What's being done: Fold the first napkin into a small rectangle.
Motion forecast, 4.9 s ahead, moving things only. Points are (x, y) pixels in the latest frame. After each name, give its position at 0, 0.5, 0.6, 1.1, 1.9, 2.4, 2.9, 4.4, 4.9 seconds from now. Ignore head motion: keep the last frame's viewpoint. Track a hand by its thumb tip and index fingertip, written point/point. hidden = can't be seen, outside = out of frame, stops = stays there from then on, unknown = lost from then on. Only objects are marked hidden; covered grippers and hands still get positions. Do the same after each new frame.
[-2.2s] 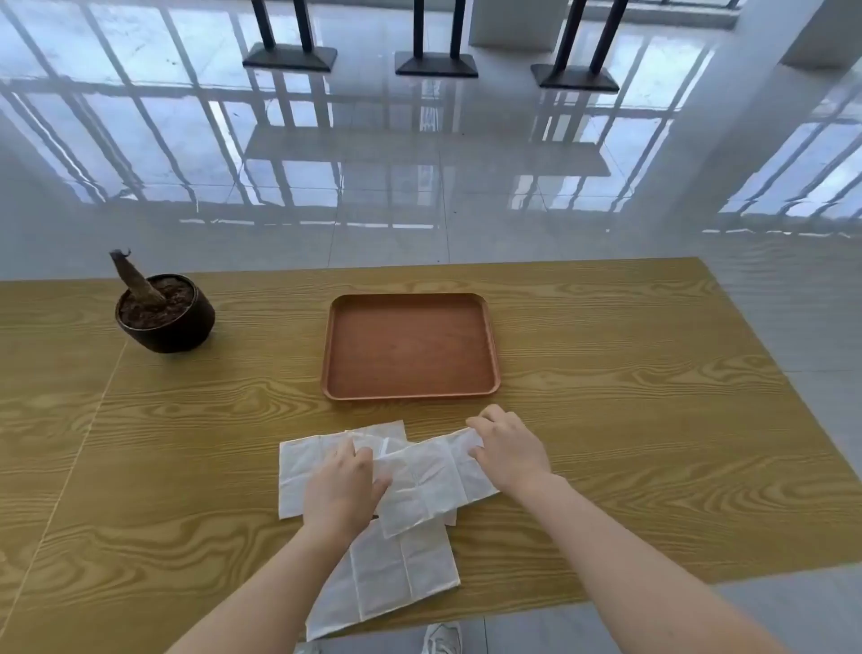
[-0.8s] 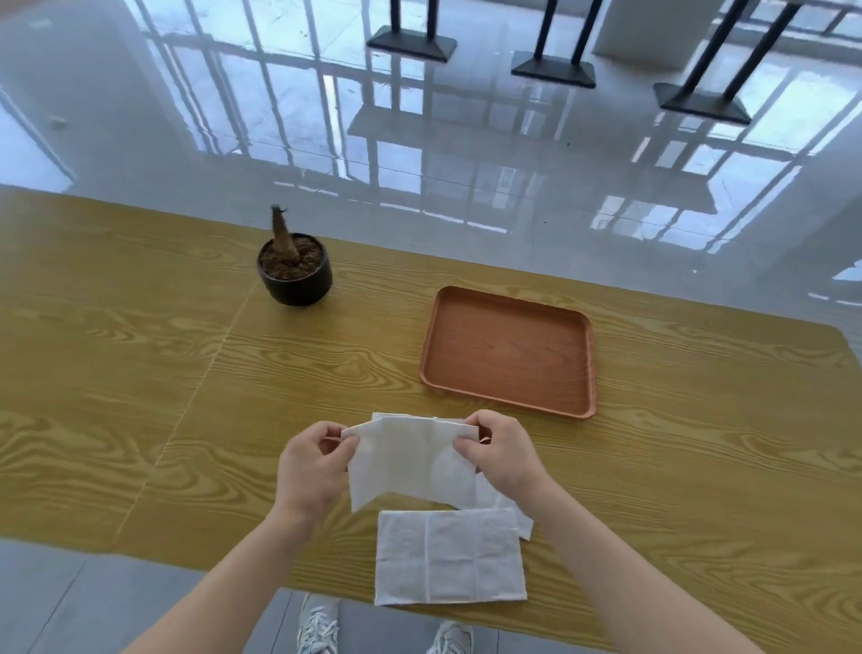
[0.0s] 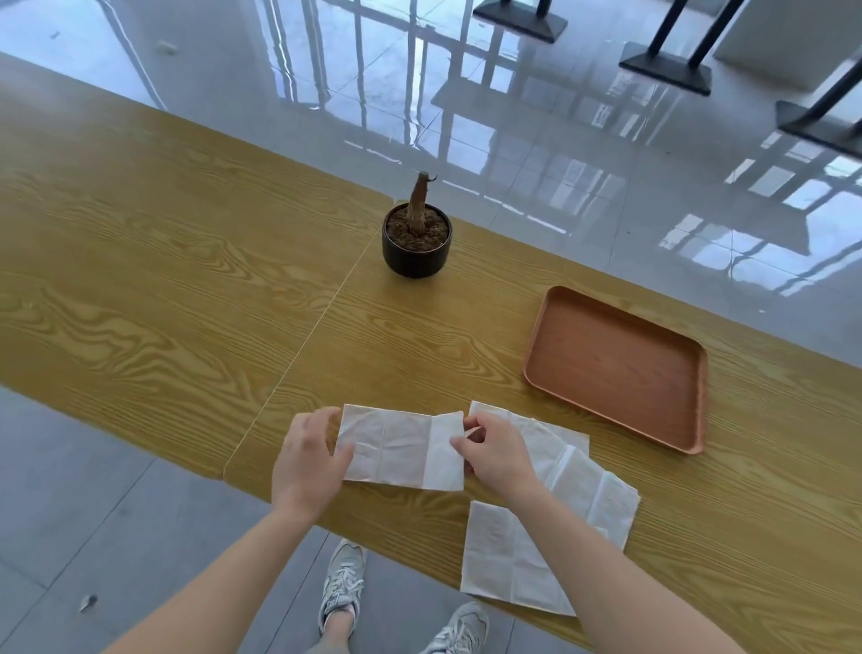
white paper napkin: (401, 446) (383, 444) (383, 445) (407, 432) (405, 436) (404, 435) (403, 447) (410, 459) (404, 466)
left hand: (350, 441)/(339, 414) (352, 469)/(346, 448) (353, 466)/(347, 445) (380, 485)/(371, 457) (381, 450)/(373, 437) (388, 427)/(366, 407) (381, 432)/(381, 430) (393, 514)/(396, 476) (398, 532)/(398, 473)
right hand: (456, 438)/(458, 436) (426, 433)/(417, 426) (423, 436)/(412, 419) (428, 464)/(433, 466) (440, 400)/(443, 393) (434, 402)/(436, 404) (436, 430)/(436, 428) (443, 432)/(447, 438) (431, 459)/(407, 424)

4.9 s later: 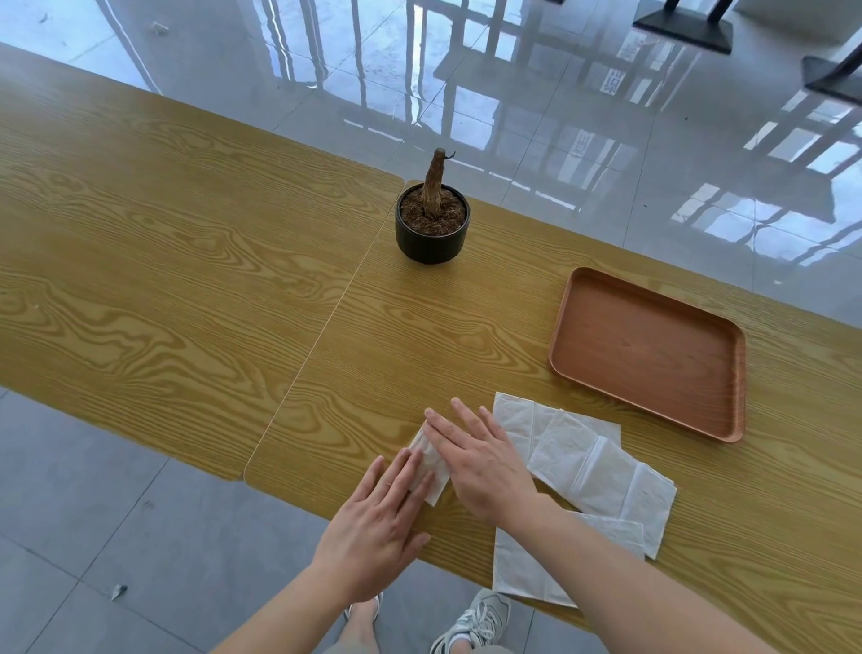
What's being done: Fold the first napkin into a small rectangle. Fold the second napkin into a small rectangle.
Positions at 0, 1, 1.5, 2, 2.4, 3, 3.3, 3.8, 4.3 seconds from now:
white paper napkin: (430, 464) (439, 422) (443, 375) stops
white paper napkin: (552, 564) (552, 564) (552, 564) (552, 564) (552, 564) (548, 542) (549, 539) (534, 535) (527, 533)
left hand: (427, 531)/(424, 471) (421, 461)/(427, 450) (420, 407)/(427, 401) (428, 407)/(430, 391) (491, 501)/(480, 487) (510, 521)/(499, 481) stops
right hand: (457, 456)/(431, 420) (454, 397)/(467, 401) (465, 349)/(477, 354) (530, 378)/(529, 378) (645, 521)/(644, 527) (629, 563)/(639, 580) (629, 563)/(646, 566) (608, 542)/(606, 563) (581, 539)/(599, 539)

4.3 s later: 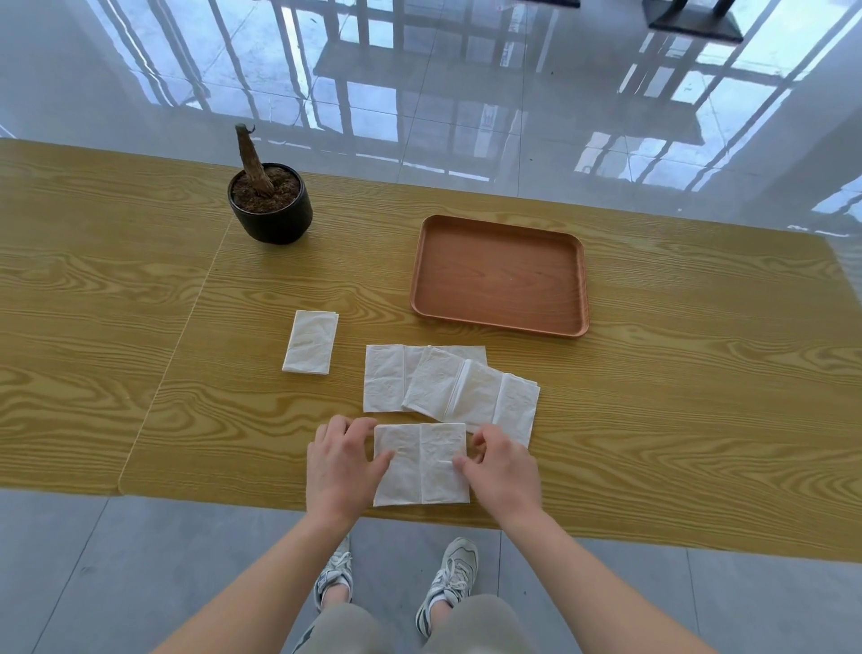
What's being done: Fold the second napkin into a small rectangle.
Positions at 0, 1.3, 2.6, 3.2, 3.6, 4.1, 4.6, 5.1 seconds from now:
white paper napkin: (420, 464) (398, 468) (401, 467) (406, 476) (411, 479) stops
left hand: (391, 450)/(375, 424) (364, 454)/(341, 437) (363, 456)/(353, 423) (362, 473)/(366, 468) (375, 501)/(378, 500) (397, 529)/(386, 521) (396, 499)/(397, 481) (396, 492)/(384, 467)
right hand: (456, 451)/(471, 447) (399, 410)/(410, 416) (412, 428)/(402, 415) (409, 435)/(405, 433) (437, 461)/(429, 466) (436, 484)/(435, 480) (430, 470)/(419, 455) (447, 468)/(449, 447)

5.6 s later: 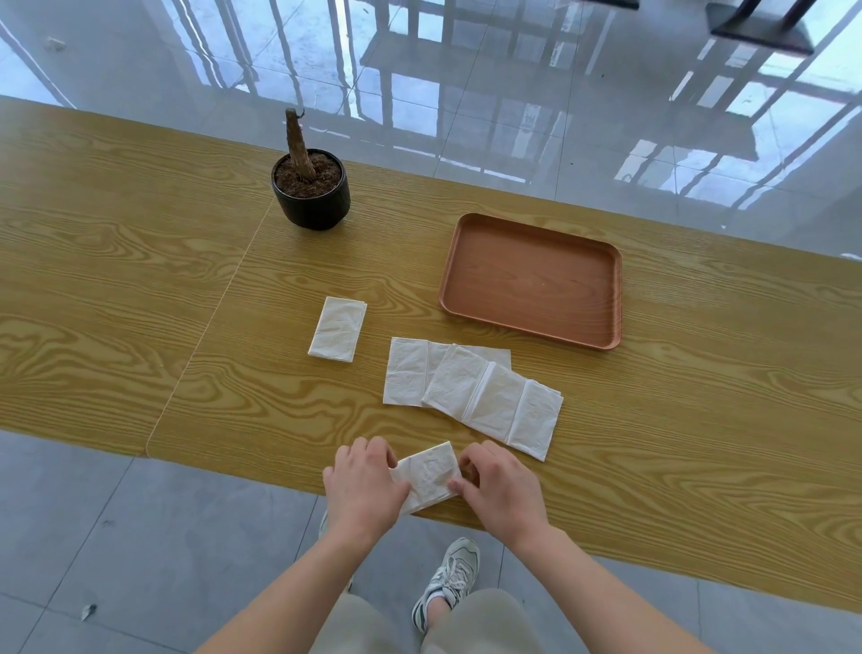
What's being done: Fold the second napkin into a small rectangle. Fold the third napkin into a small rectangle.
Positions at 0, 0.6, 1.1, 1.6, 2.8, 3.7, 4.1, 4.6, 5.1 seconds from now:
white paper napkin: (426, 477) (424, 459) (405, 428) (359, 355) (338, 329) stops
left hand: (406, 478)/(394, 463) (404, 460)/(406, 469) (386, 446)/(385, 442) (343, 376)/(339, 368) (314, 339)/(315, 331) (312, 359)/(313, 341) (317, 356)/(313, 349) (314, 348)/(315, 342) (405, 393)/(407, 382)
right hand: (448, 479)/(463, 471) (451, 460)/(463, 468) (417, 452)/(422, 468) (379, 377)/(382, 391) (346, 347)/(350, 356) (354, 341)/(353, 338) (359, 344)/(353, 340) (362, 344)/(360, 346) (509, 415)/(507, 412)

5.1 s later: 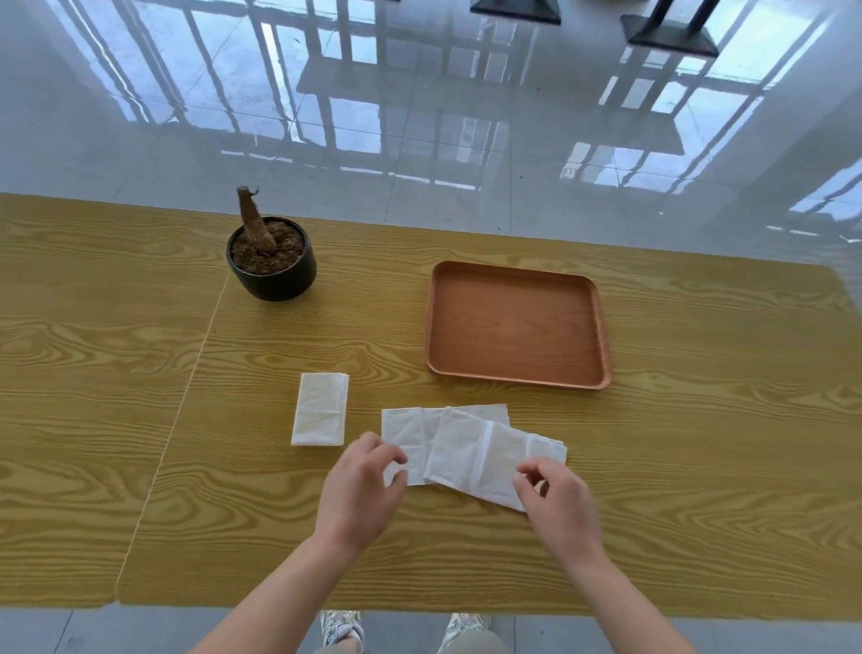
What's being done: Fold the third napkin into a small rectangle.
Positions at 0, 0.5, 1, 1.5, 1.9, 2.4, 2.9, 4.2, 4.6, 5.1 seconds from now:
white paper napkin: (494, 460) (502, 462) (505, 461) (468, 476) (436, 506) (435, 508) (410, 509) (417, 539) stops
left hand: (406, 476)/(407, 463) (441, 475)/(434, 482) (449, 467)/(444, 472) (418, 496)/(413, 503) (359, 541)/(361, 546) (409, 557)/(408, 550) (396, 575)/(404, 556) (397, 586)/(393, 570) (395, 581)/(391, 569) (381, 516)/(365, 486)
right hand: (518, 480)/(516, 477) (537, 520)/(537, 500) (527, 530)/(538, 503) (522, 516)/(526, 523) (507, 557)/(495, 539) (494, 527)/(505, 508) (469, 512)/(462, 509) (463, 550)/(466, 547) (458, 508)/(456, 505) (430, 477)/(436, 478)

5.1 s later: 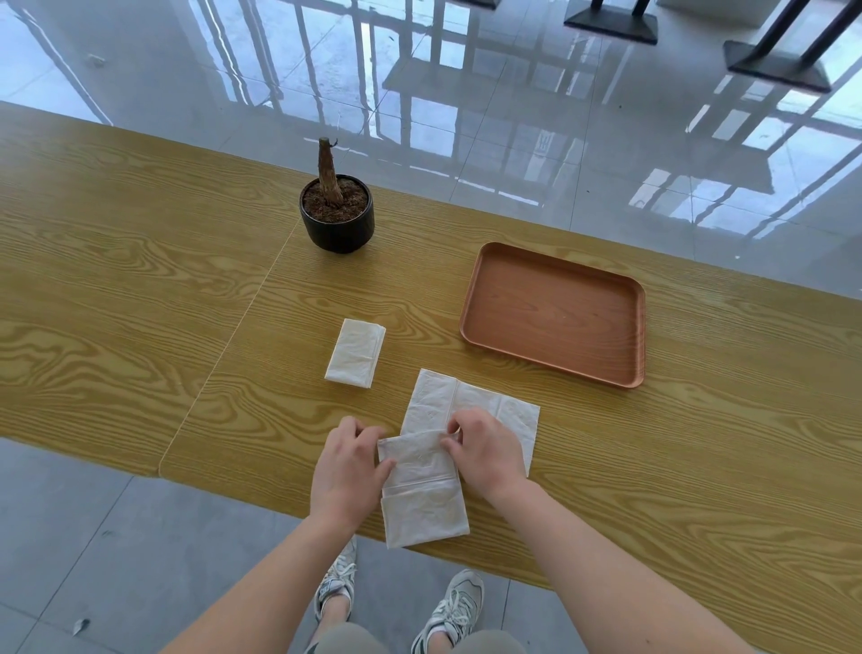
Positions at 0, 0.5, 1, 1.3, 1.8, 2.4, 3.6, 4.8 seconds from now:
white paper napkin: (422, 487) (422, 486) (423, 504) (424, 507) (425, 505) (422, 508) (427, 505) (430, 508)
left hand: (392, 457)/(383, 428) (390, 448)/(389, 441) (383, 491)/(382, 486) (379, 513)/(383, 514) (391, 545)/(388, 552) (392, 530)/(409, 506) (411, 561)/(408, 497) (391, 544)/(397, 536)
right hand: (445, 433)/(450, 435) (451, 439)/(452, 438) (447, 475)/(443, 471) (458, 494)/(451, 491) (456, 516)/(448, 505) (429, 527)/(426, 479) (444, 535)/(449, 480) (459, 520)/(461, 516)

